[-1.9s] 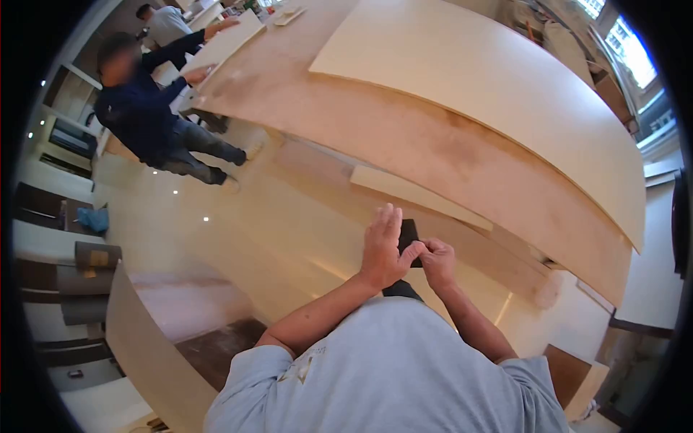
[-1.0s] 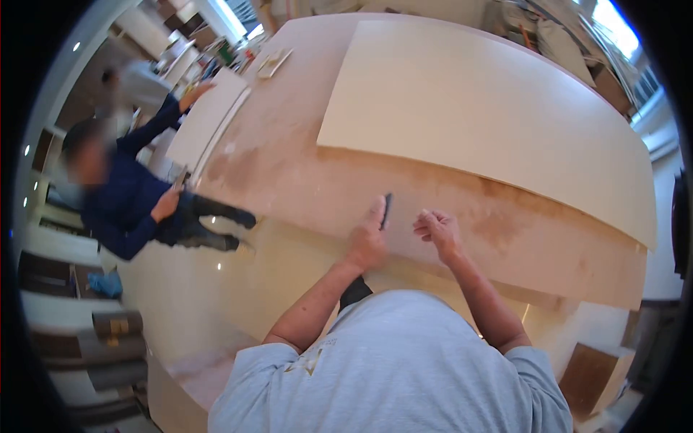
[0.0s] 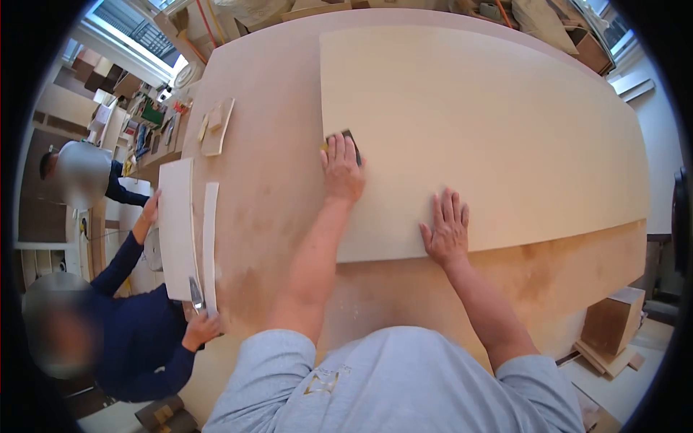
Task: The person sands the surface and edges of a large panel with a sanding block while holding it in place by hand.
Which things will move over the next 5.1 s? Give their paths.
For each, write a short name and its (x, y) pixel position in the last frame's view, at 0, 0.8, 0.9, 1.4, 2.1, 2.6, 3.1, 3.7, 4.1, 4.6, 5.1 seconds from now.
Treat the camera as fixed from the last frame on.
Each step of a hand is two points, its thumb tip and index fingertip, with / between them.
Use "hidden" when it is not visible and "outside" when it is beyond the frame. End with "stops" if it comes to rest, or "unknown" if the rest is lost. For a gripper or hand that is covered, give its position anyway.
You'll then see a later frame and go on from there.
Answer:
black sanding block: (344, 147) (327, 87) (327, 107) (325, 60) (334, 95) (333, 95) (338, 84) (326, 43) (325, 45) (341, 134) (361, 206)
left hand: (362, 159)/(345, 138) (341, 93)/(327, 80) (343, 116)/(328, 100) (338, 64)/(324, 54) (351, 107)/(340, 92) (349, 107)/(339, 92) (358, 90)/(337, 74) (339, 53)/(325, 41) (337, 49)/(321, 39) (358, 149)/(344, 125) (381, 202)/(349, 177)

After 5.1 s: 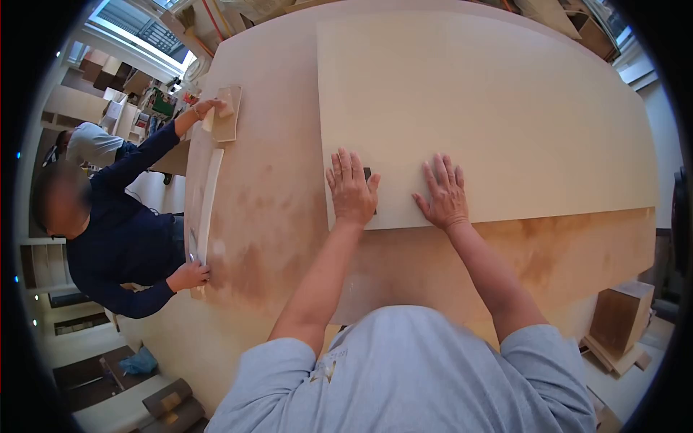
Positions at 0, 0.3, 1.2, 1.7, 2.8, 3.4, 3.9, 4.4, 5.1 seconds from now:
black sanding block: (362, 183) (365, 153) (349, 73) (348, 172) (344, 175) (383, 203) (344, 44) (345, 38) (391, 143)
left hand: (381, 178)/(350, 155) (382, 151)/(351, 130) (365, 73)/(337, 56) (367, 174)/(337, 150) (364, 176)/(331, 151) (404, 205)/(371, 180) (362, 40)/(329, 32) (360, 37)/(333, 25) (408, 147)/(383, 118)
right hand: (417, 194)/(428, 162) (416, 197)/(427, 163) (425, 199)/(434, 167) (423, 198)/(434, 166) (422, 194)/(434, 163) (437, 201)/(439, 172) (448, 198)/(457, 169) (450, 193)/(459, 166) (474, 187)/(486, 161)

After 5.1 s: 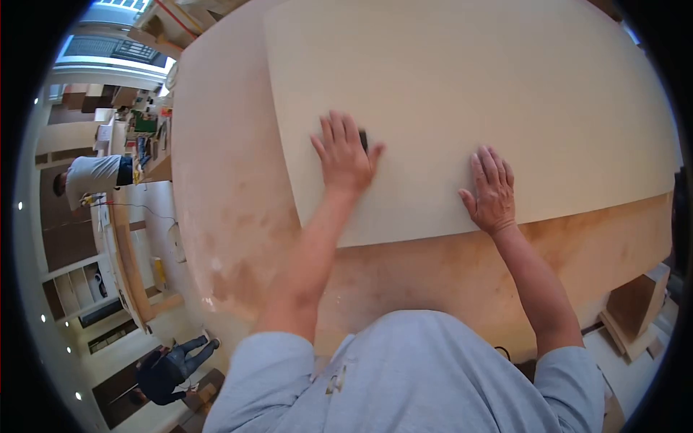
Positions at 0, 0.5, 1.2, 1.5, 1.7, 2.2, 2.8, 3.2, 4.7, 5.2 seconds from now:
black sanding block: (357, 143) outside (398, 222) (392, 162) (373, 67) outside (413, 208) (397, 105) (424, 174) (357, 8)
left hand: (379, 144)/(344, 115) outside (423, 230)/(390, 193) (418, 168)/(382, 132) (399, 66)/(358, 42) outside (440, 216)/(410, 177) (421, 107)/(388, 76) (445, 175)/(414, 144) (377, 4)/outside
right hand: (463, 188)/(476, 155) (463, 190)/(478, 159) (470, 189)/(484, 158) (465, 188)/(481, 156) (467, 193)/(485, 160) (464, 184)/(481, 156) (468, 177)/(485, 148) (536, 155)/(554, 134) (530, 154)/(551, 136) (534, 161)/(552, 140)

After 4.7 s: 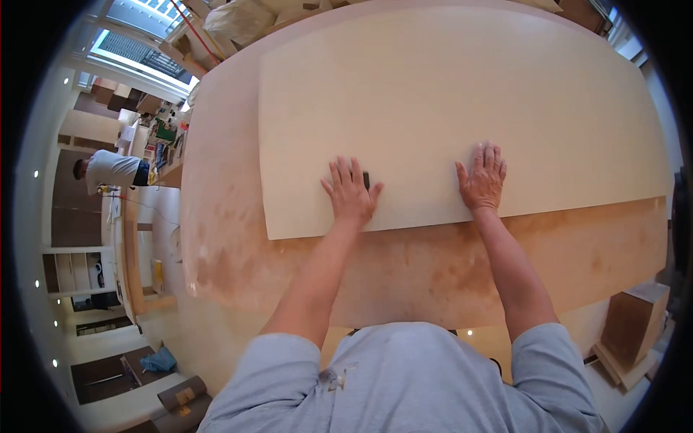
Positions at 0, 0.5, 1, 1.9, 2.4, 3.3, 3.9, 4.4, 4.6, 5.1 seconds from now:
black sanding block: (361, 183) (327, 55) (322, 37) (376, 94) (331, 16) (411, 191) (353, 21) (386, 67) (421, 158) (419, 138)
left hand: (380, 185)/(353, 159) (341, 50)/(319, 43) (336, 35)/(317, 29) (391, 91)/(361, 77) (340, 13)/(321, 5) (428, 197)/(408, 166) (368, 16)/(347, 13) (400, 67)/(376, 50) (439, 163)/(415, 133) (435, 141)/(415, 114)
right hand: (460, 163)/(483, 145) (462, 168)/(482, 148) (460, 167)/(481, 146) (489, 173)/(507, 149) (486, 170)/(503, 149) (487, 169)/(504, 149) (487, 169)/(502, 151) (489, 171)/(505, 151) (491, 170)/(508, 150) (552, 164)/(568, 152)

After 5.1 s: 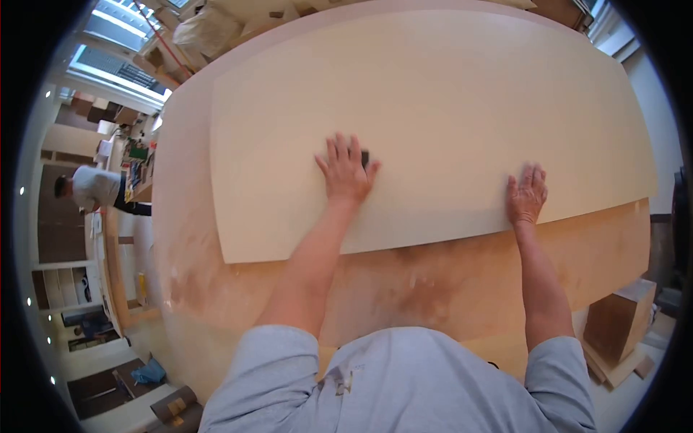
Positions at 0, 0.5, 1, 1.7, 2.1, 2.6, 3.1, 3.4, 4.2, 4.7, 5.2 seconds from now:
black sanding block: (358, 161) (315, 29) (357, 102) (367, 125) (336, 23) (360, 81) (392, 222) (373, 106) (361, 75) (409, 221) (356, 30)
left hand: (376, 163)/(353, 136) (326, 27)/(305, 20) (371, 107)/(351, 85) (385, 126)/(362, 103) (350, 19)/(328, 14) (377, 78)/(350, 59) (413, 230)/(388, 198) (391, 106)/(364, 86) (377, 76)/(351, 59) (426, 221)/(403, 195) (371, 28)/(345, 21)
right hand: (511, 177)/(532, 163) (505, 188)/(523, 172) (515, 180)/(535, 167) (512, 179)/(532, 166) (517, 184)/(533, 171) (518, 180)/(536, 167) (515, 183)/(531, 167) (520, 185)/(536, 169) stops

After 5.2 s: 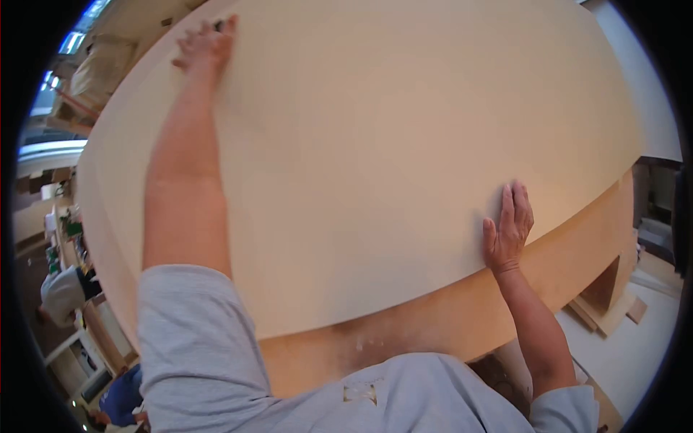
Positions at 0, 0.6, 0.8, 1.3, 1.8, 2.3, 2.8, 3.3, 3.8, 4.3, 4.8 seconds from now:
black sanding block: (217, 28) (256, 94) (335, 230) (350, 264) (331, 229) (237, 24) (243, 48) (354, 293) (259, 46) (239, 12) (393, 289)
left hand: (234, 18)/(202, 20) (281, 88)/(237, 70) (363, 224)/(318, 195) (377, 263)/(333, 238) (366, 224)/(312, 196) (260, 14)/(223, 9) (265, 41)/(227, 28) (380, 287)/(339, 267) (283, 36)/(240, 28) (255, 4)/(222, 3) (417, 282)/(381, 264)

